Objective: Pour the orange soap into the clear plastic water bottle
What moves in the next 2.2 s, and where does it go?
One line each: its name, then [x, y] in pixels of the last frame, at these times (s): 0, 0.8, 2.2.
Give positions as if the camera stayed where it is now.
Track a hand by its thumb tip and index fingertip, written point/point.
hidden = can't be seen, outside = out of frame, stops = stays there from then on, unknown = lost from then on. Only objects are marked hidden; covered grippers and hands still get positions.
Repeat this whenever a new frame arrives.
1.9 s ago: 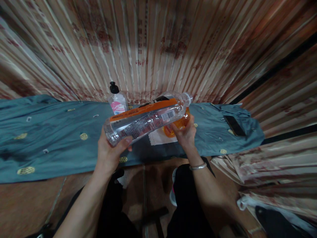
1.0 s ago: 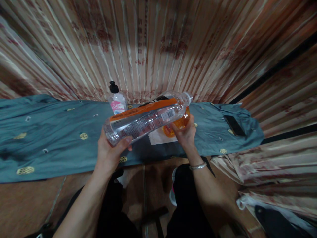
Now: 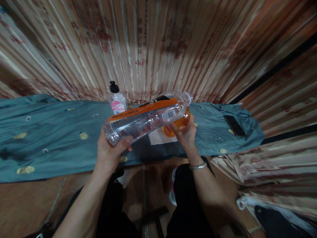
right hand: [167, 120]/[183, 114] [167, 121]/[182, 113] [166, 122]/[190, 108]

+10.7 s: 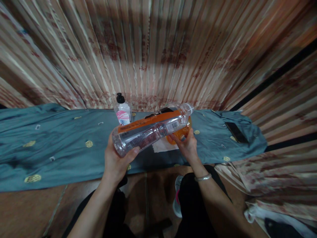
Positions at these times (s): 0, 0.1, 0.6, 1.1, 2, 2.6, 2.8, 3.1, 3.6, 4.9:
right hand: [169, 133]/[182, 127] [170, 133]/[182, 127] [170, 133]/[182, 127] [170, 132]/[182, 128] [170, 133]/[182, 127] [170, 133]/[182, 127] [170, 133]/[182, 127] [170, 133]/[182, 127] [169, 133]/[183, 126] [169, 131]/[187, 122]

